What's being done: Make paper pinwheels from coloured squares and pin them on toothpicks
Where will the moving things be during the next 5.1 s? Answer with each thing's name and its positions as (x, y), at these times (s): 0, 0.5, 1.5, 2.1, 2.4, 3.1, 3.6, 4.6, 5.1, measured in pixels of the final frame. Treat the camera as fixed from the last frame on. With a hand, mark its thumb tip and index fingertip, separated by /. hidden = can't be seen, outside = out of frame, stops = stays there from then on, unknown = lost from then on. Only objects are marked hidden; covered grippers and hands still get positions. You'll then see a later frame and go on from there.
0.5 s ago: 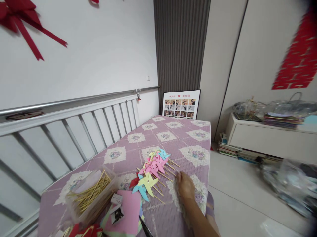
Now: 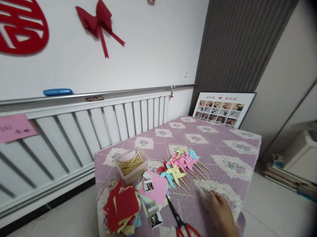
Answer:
red paper square: (126, 203) (126, 203) (126, 200) (126, 197) (124, 194) (125, 201) outside outside outside
right hand: (210, 192)/(209, 192) outside outside outside outside outside outside outside outside

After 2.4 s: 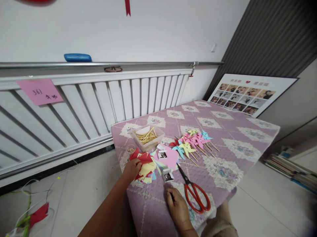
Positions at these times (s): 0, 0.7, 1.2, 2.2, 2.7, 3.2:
red paper square: (144, 158) (150, 161) (164, 197) (169, 195) (166, 195) (165, 199)
left hand: (140, 163)/(141, 166) (142, 170)/(147, 167) (153, 207)/(162, 205) (167, 190)/(167, 189) (163, 189)/(165, 190) (167, 196)/(167, 194)
right hand: (169, 192)/(165, 193) (169, 192)/(165, 190) (172, 194)/(168, 200) (177, 195)/(174, 196) (175, 196)/(174, 199) (173, 197)/(176, 204)

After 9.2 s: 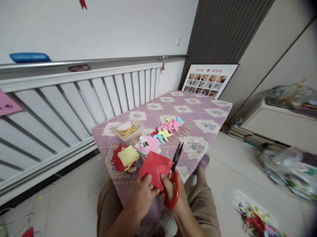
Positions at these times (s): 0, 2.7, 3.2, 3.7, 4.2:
red paper square: (156, 169) (150, 163) (149, 164) (146, 172) (151, 188)
red-handled scissors: (173, 175) hidden hidden (182, 189) (169, 184)
left hand: (152, 174)/(151, 171) (148, 165)/(148, 167) (148, 165)/(148, 166) (142, 171)/(143, 171) (144, 188)/(148, 187)

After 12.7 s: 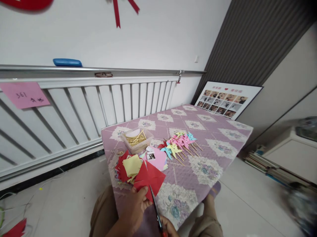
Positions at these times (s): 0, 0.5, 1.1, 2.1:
red paper square: (150, 178) (142, 178) (152, 196) (149, 192)
red-handled scissors: hidden (177, 213) (176, 184) (176, 188)
left hand: (150, 185)/(145, 187) (142, 185)/(139, 186) (151, 201)/(150, 200) (146, 198)/(146, 201)

